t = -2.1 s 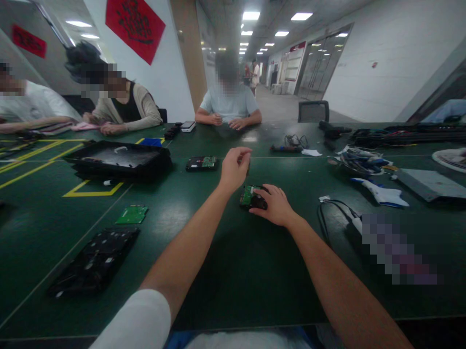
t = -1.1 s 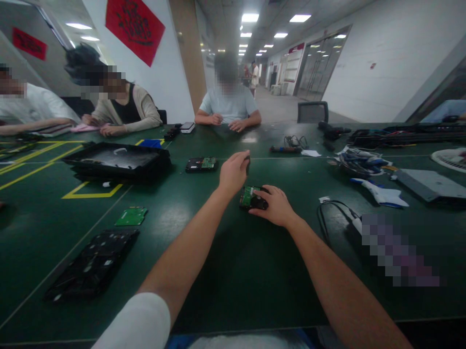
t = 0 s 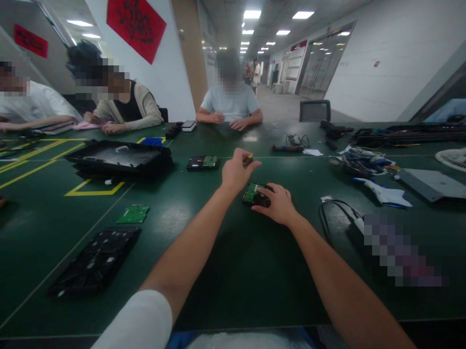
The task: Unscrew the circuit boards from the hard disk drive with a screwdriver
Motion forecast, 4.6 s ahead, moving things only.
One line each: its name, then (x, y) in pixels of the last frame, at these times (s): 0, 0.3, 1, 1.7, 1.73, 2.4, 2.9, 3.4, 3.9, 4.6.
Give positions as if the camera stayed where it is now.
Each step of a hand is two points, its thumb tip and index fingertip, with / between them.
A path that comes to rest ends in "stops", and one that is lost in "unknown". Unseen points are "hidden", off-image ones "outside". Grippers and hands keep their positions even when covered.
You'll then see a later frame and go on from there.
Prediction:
left hand: (259, 163)/(250, 154) (250, 158)/(254, 153) (255, 162)/(254, 154) (255, 159)/(253, 156) (255, 159)/(254, 156) (259, 162)/(254, 156) (255, 161)/(254, 152) (251, 161)/(254, 154) (255, 161)/(250, 155) (257, 161)/(251, 154)

